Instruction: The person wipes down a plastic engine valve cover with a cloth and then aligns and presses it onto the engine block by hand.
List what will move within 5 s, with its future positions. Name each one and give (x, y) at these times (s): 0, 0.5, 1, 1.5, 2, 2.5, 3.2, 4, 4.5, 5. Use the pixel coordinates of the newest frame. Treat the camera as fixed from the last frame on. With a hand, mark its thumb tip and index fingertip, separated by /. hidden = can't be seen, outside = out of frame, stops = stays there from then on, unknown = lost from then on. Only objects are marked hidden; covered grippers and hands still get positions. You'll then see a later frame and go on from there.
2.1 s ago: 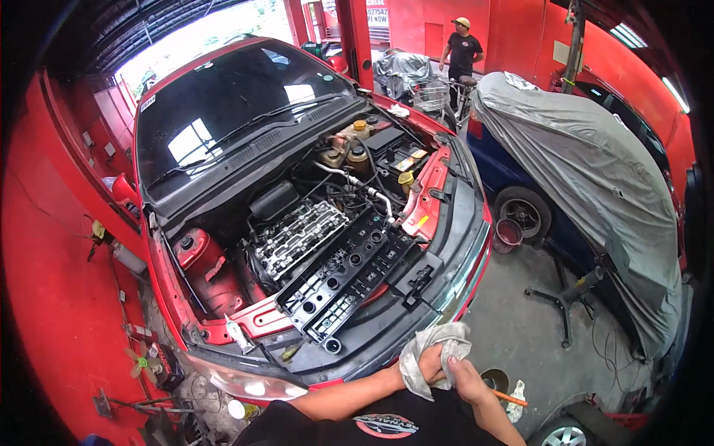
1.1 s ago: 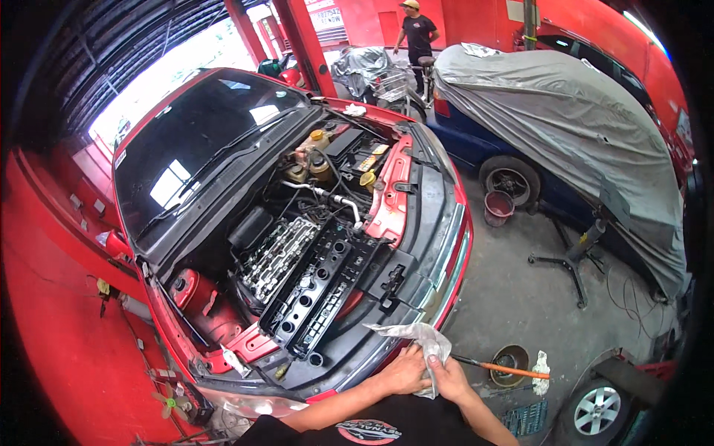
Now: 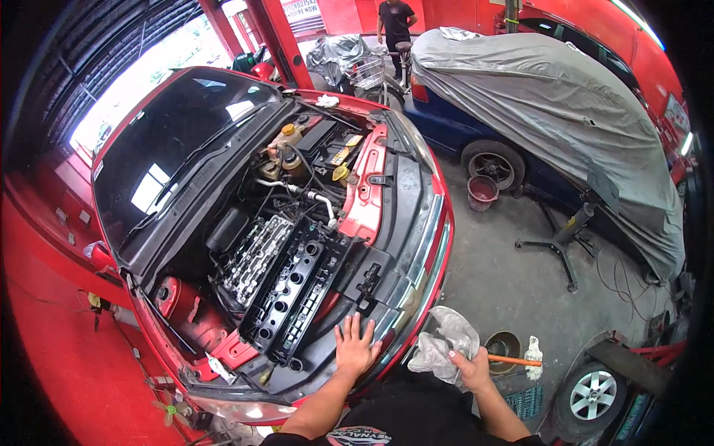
grey-white cloth rag: (444, 343) (438, 379) (489, 412) (519, 360) (538, 316) (518, 220) (469, 158) (491, 160) (519, 202) (523, 242)
left hand: (380, 342)/(371, 321) (382, 342)/(374, 319) (375, 340)/(368, 318) (380, 342)/(371, 322) (407, 279)/(397, 271) (502, 246)/(498, 244) (488, 173)/(480, 168) (489, 162)/(477, 163) (510, 191)/(498, 193) (521, 225)/(511, 231)
right hand: (451, 354)/(450, 341) (448, 391)/(450, 378) (510, 439)/(503, 442) (490, 416)/(491, 414) (537, 316)/(536, 317) (529, 239)/(528, 242) (498, 165)/(492, 169) (492, 148)/(484, 151) (511, 198)/(508, 202) (528, 229)/(514, 229)

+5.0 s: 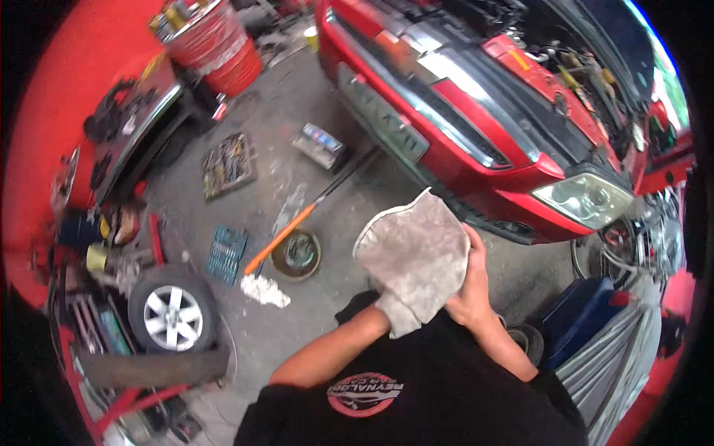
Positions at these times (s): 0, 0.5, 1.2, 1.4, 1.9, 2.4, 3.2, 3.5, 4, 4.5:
grey-white cloth rag: (413, 259) (397, 167) (372, 62) (355, 64) outside outside outside outside outside outside
left hand: (442, 275)/(444, 246) (393, 154)/(397, 141) (412, 103)/(420, 96) (387, 69)/(395, 64) outside outside outside outside outside outside
right hand: (430, 279)/(445, 245) (412, 65)/(425, 46) (447, 61)/(466, 58) (444, 61)/(469, 58) (456, 79)/(479, 70) (457, 88)/(481, 86) (452, 88)/(474, 85) (452, 87)/(473, 83) outside outside

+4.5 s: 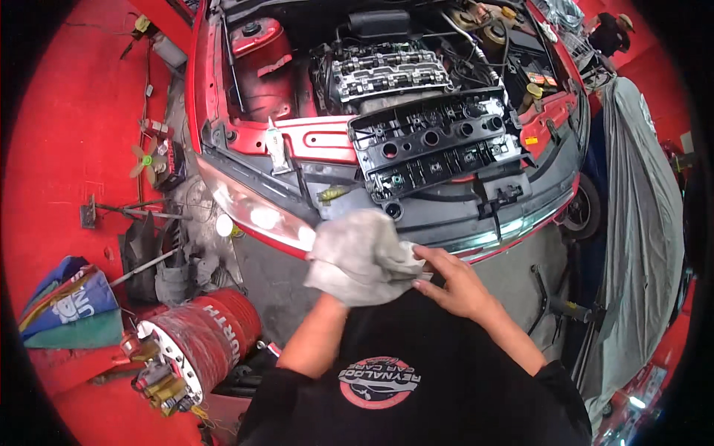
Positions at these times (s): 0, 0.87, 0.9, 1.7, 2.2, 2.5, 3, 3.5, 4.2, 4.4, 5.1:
grey-white cloth rag: (363, 259) (330, 184) (331, 182) (361, 225) (542, 101) (463, 60) (417, 90) (436, 104) (478, 77) (516, 78) (469, 226)
left hand: (392, 256)/(383, 231) (333, 129)/(326, 132) (333, 129)/(327, 131) (422, 223)/(420, 196) (341, 217)/(331, 203) (353, 182)/(342, 171) (372, 195)/(362, 183) (364, 196)/(357, 186) (360, 196)/(353, 187) (361, 191)/(355, 182) (380, 204)/(361, 192)
right hand: (419, 284)/(420, 251) (462, 246)/(461, 234) (461, 246)/(461, 234) (433, 233)/(419, 194) (587, 57)/(556, 41) (396, 88)/(383, 80) (398, 119)/(388, 113) (400, 119)/(391, 114) (502, 95)/(492, 87) (544, 73)/(542, 63) (401, 212)/(398, 201)

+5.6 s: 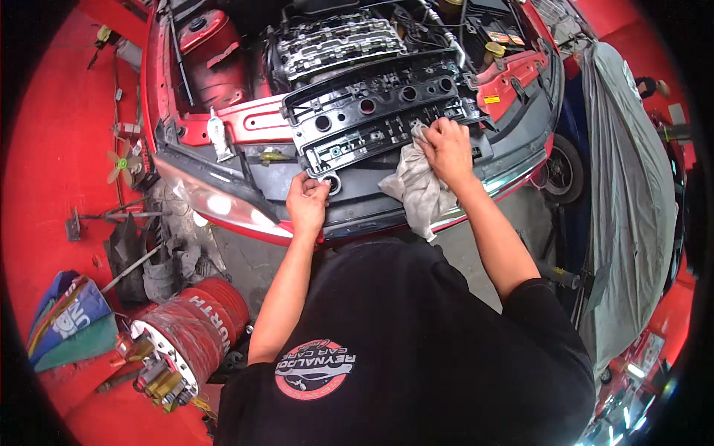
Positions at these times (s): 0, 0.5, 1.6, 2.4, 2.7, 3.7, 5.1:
grey-white cloth rag: (418, 186) (422, 179) (380, 194) (399, 183) (400, 181) (418, 184) (418, 184)
left hand: (327, 182)/(309, 173) (317, 184)/(301, 176) (294, 176)/(280, 167) (284, 107)/(284, 108) (281, 110)/(278, 108) (302, 171)/(302, 172) (327, 248)/(306, 227)
right hand: (420, 147)/(421, 140) (435, 144)/(437, 137) (387, 202)/(397, 182) (419, 178)/(425, 161) (421, 179)/(431, 156) (388, 209)/(388, 198) (339, 171)/(328, 162)

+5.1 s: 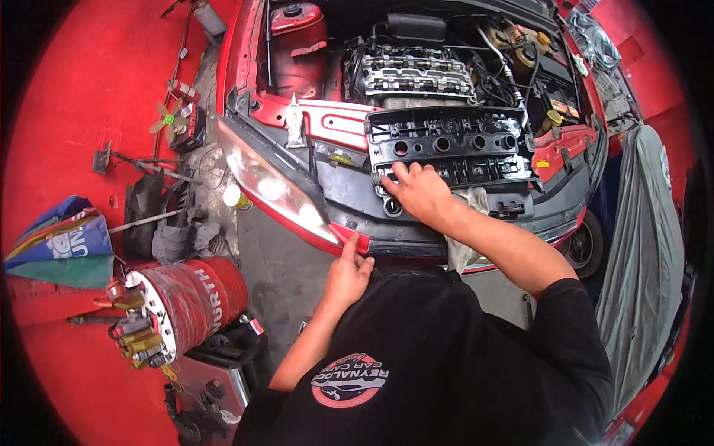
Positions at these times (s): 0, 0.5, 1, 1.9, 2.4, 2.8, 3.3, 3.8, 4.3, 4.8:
left hand: (369, 261)/(354, 235) (359, 245)/(354, 231) (358, 226)/(353, 199) (321, 259)/(307, 241) (324, 274)/(311, 260) (335, 257)/(322, 238) (362, 171)/(359, 157) (319, 150)/(325, 140) (325, 162)/(346, 148) (365, 170)/(373, 167)
right hand: (403, 192)/(394, 181) (365, 177)/(368, 173) (369, 181)/(371, 174) (406, 191)/(409, 190) (405, 173)/(402, 169) (424, 195)/(433, 194) (462, 258)/(458, 263) (456, 247)/(453, 250) (448, 251)/(444, 257) (456, 256)/(451, 263)

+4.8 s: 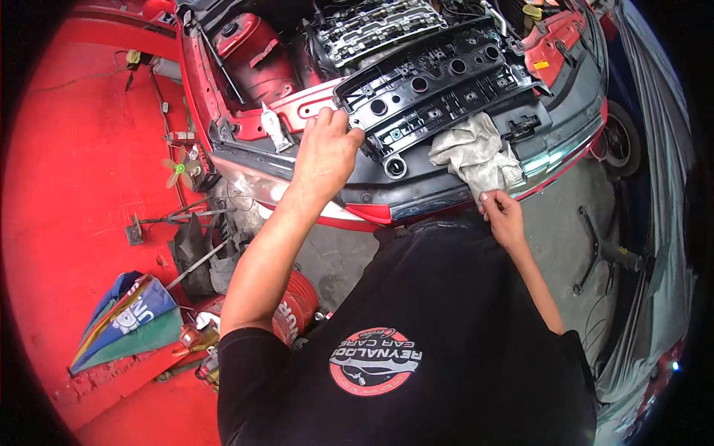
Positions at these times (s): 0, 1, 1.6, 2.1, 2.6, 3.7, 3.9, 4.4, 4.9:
yellow-handled screwdriver: hidden hidden hidden hidden hidden (353, 137) (354, 138) (331, 131) (380, 162)
left hand: (347, 146)/(354, 140) (340, 143)/(351, 133) (331, 146)/(343, 136) (346, 144)/(352, 136) (341, 142)/(350, 130) (334, 143)/(341, 133) (334, 143)/(341, 134) (309, 149)/(310, 138) (373, 180)/(364, 170)
right hand: (482, 196)/(480, 204) (479, 190)/(476, 199) (472, 188)/(470, 197) (461, 183)/(460, 193) (440, 176)/(442, 184) (384, 143)/(390, 129) (380, 138)/(381, 127) (408, 108)/(410, 105) (544, 287)/(549, 290)

